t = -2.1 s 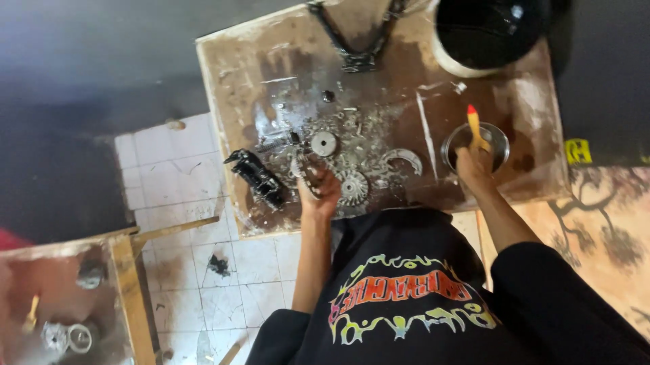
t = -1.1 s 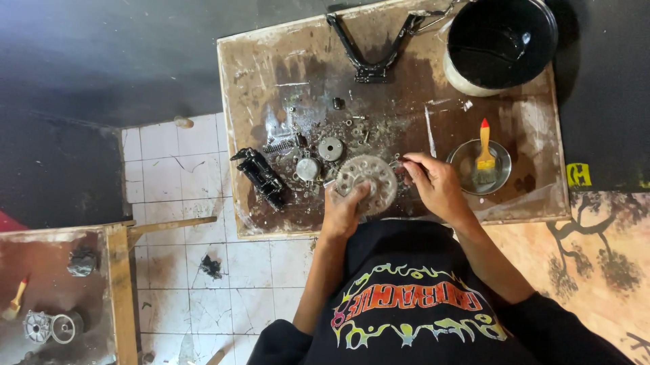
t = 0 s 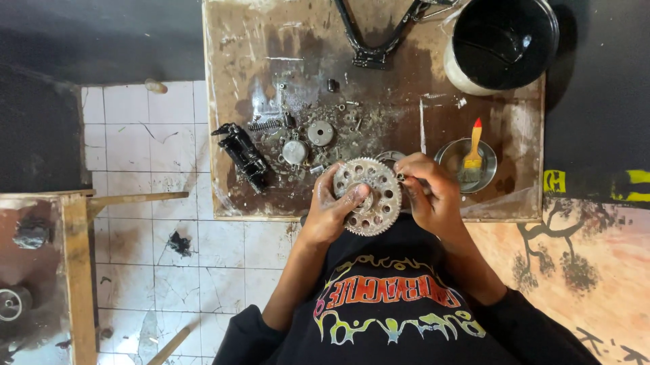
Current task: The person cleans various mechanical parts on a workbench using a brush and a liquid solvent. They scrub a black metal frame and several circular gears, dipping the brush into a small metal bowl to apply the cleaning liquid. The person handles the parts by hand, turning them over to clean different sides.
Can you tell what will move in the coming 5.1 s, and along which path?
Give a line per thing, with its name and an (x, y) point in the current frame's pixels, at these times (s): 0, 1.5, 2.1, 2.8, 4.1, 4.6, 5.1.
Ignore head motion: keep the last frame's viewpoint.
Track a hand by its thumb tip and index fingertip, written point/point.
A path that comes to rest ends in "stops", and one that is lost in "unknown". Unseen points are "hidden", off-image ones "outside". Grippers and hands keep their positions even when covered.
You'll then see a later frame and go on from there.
large perforated metal gear: (367, 196) (368, 198) (361, 196) (360, 174) (364, 144) (362, 118) (367, 127)
small metal pick with looped end: (401, 177) (402, 191) (396, 191) (392, 170) (410, 140) (414, 122) (416, 127)
left hand: (366, 187)/(364, 168) (369, 191)/(364, 172) (362, 187)/(357, 170) (361, 163)/(355, 138) (366, 130)/(361, 107) (360, 103)/(328, 87) (364, 112)/(346, 90)
right hand: (403, 181)/(402, 172) (409, 196)/(410, 186) (403, 194)/(406, 184) (401, 171)/(407, 168) (415, 143)/(422, 136) (425, 127)/(424, 121) (421, 134)/(425, 125)

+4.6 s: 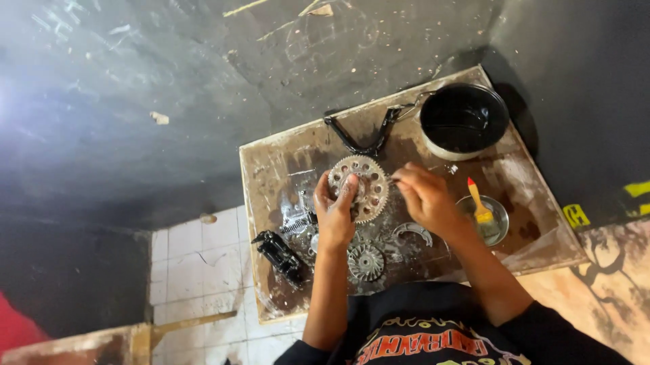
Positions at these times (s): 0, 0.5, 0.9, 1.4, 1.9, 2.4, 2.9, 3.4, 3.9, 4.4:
large perforated metal gear: (357, 189) (358, 191) (354, 195) (358, 195) (356, 199) (355, 198) (352, 199) (350, 200) stops
small metal pick with looped end: (392, 179) (391, 181) (391, 184) (390, 187) (387, 192) (385, 192) (384, 194) (389, 192) (383, 198) (376, 198)
left hand: (350, 177)/(329, 175) (350, 179)/(338, 171) (345, 184)/(331, 179) (349, 184)/(346, 181) (346, 187)/(345, 185) (345, 187)/(342, 185) (344, 188)/(341, 186) (339, 190)/(323, 189) (338, 192)/(332, 189) (337, 191)/(331, 190)
right hand: (402, 181)/(399, 177) (397, 185)/(397, 178) (397, 184)/(396, 184) (397, 185)/(394, 182) (397, 191)/(392, 183) (392, 193)/(391, 187) (390, 193)/(391, 190) (391, 195)/(391, 197) (385, 197)/(384, 192) (384, 198)/(382, 192)

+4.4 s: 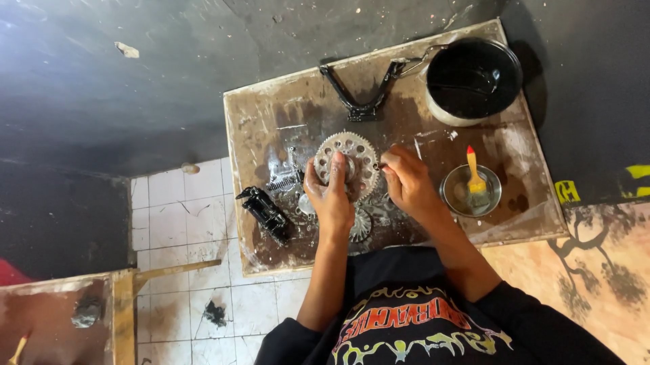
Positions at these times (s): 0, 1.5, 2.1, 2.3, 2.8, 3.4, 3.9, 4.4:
left hand: (336, 155)/(329, 152) (332, 159)/(323, 154) (332, 161)/(311, 161) (331, 162)/(312, 161) (333, 162)/(327, 159) (331, 165)/(325, 163) (331, 164)/(322, 161) (332, 165)/(329, 164)

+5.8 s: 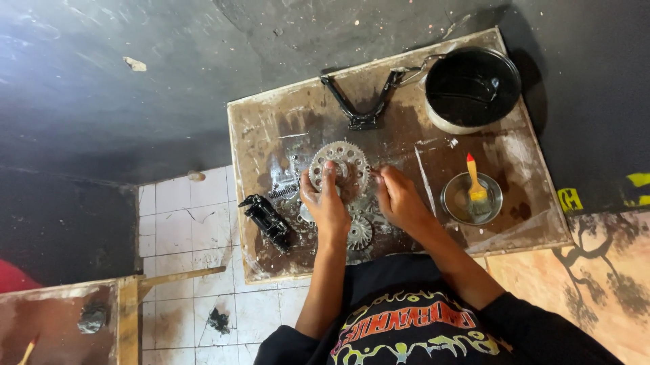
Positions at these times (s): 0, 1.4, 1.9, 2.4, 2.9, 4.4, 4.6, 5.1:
left hand: (326, 165)/(308, 168) (320, 165)/(308, 165) (322, 167)/(314, 165) (321, 168)/(306, 168) (321, 169)/(318, 168) (322, 174)/(305, 179) (330, 176)/(310, 179) (337, 172)/(327, 166)

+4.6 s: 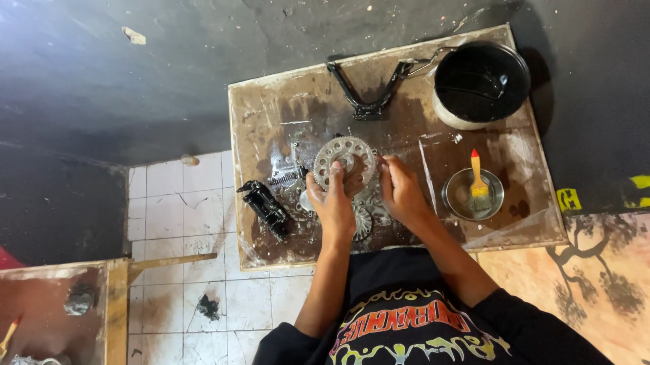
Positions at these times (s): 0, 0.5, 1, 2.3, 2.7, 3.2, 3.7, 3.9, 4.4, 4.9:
large perforated metal gear: (345, 167) (349, 166) (354, 167) (350, 168) (348, 170) (349, 173) (340, 172) (331, 161) (300, 160) (300, 158)
small metal pick with looped end: (379, 156) (385, 162) (388, 155) (377, 146) (378, 147) (378, 152) (384, 139) (368, 137) (352, 122) (328, 140)
left hand: (335, 167)/(312, 170) (343, 163)/(331, 157) (355, 168)/(340, 158) (348, 167)/(345, 154) (348, 170)/(343, 156) (345, 171)/(343, 159) (337, 170)/(319, 144) (318, 159)/(331, 141) (271, 161)/(284, 136) (268, 153)/(286, 130)
right hand: (385, 167)/(379, 162) (388, 172)/(382, 173) (389, 166)/(385, 170) (385, 150)/(382, 141) (384, 151)/(379, 143) (384, 153)/(380, 145) (390, 150)/(388, 141) (374, 150)/(374, 143) (356, 130)/(358, 122) (338, 140)/(337, 136)

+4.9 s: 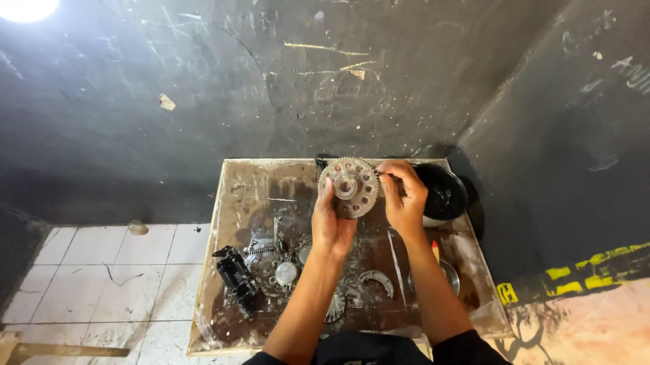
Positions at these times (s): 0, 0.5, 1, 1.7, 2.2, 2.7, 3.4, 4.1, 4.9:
large perforated metal gear: (348, 188) (351, 194) (360, 198) (365, 207) (365, 209) (364, 211) (356, 214) stops
small metal pick with looped end: (378, 172) (384, 185) (392, 188) (393, 200) (401, 202) (396, 207) (394, 211) (385, 218) (388, 219)
left hand: (327, 180)/(340, 168) (330, 185)/(341, 174) (339, 186)/(353, 180) (346, 196)/(360, 190) (347, 198)/(361, 191) (346, 199)/(361, 194) (339, 201)/(353, 197) (355, 206)/(356, 199) (360, 207)/(359, 202)
right hand: (384, 173)/(386, 169) (387, 187)/(389, 182) (400, 192)/(400, 186) (402, 201)/(403, 195) (404, 203)/(407, 199) (402, 208)/(404, 204) (398, 214)/(400, 210) (388, 220)/(391, 216) (393, 221)/(396, 218)

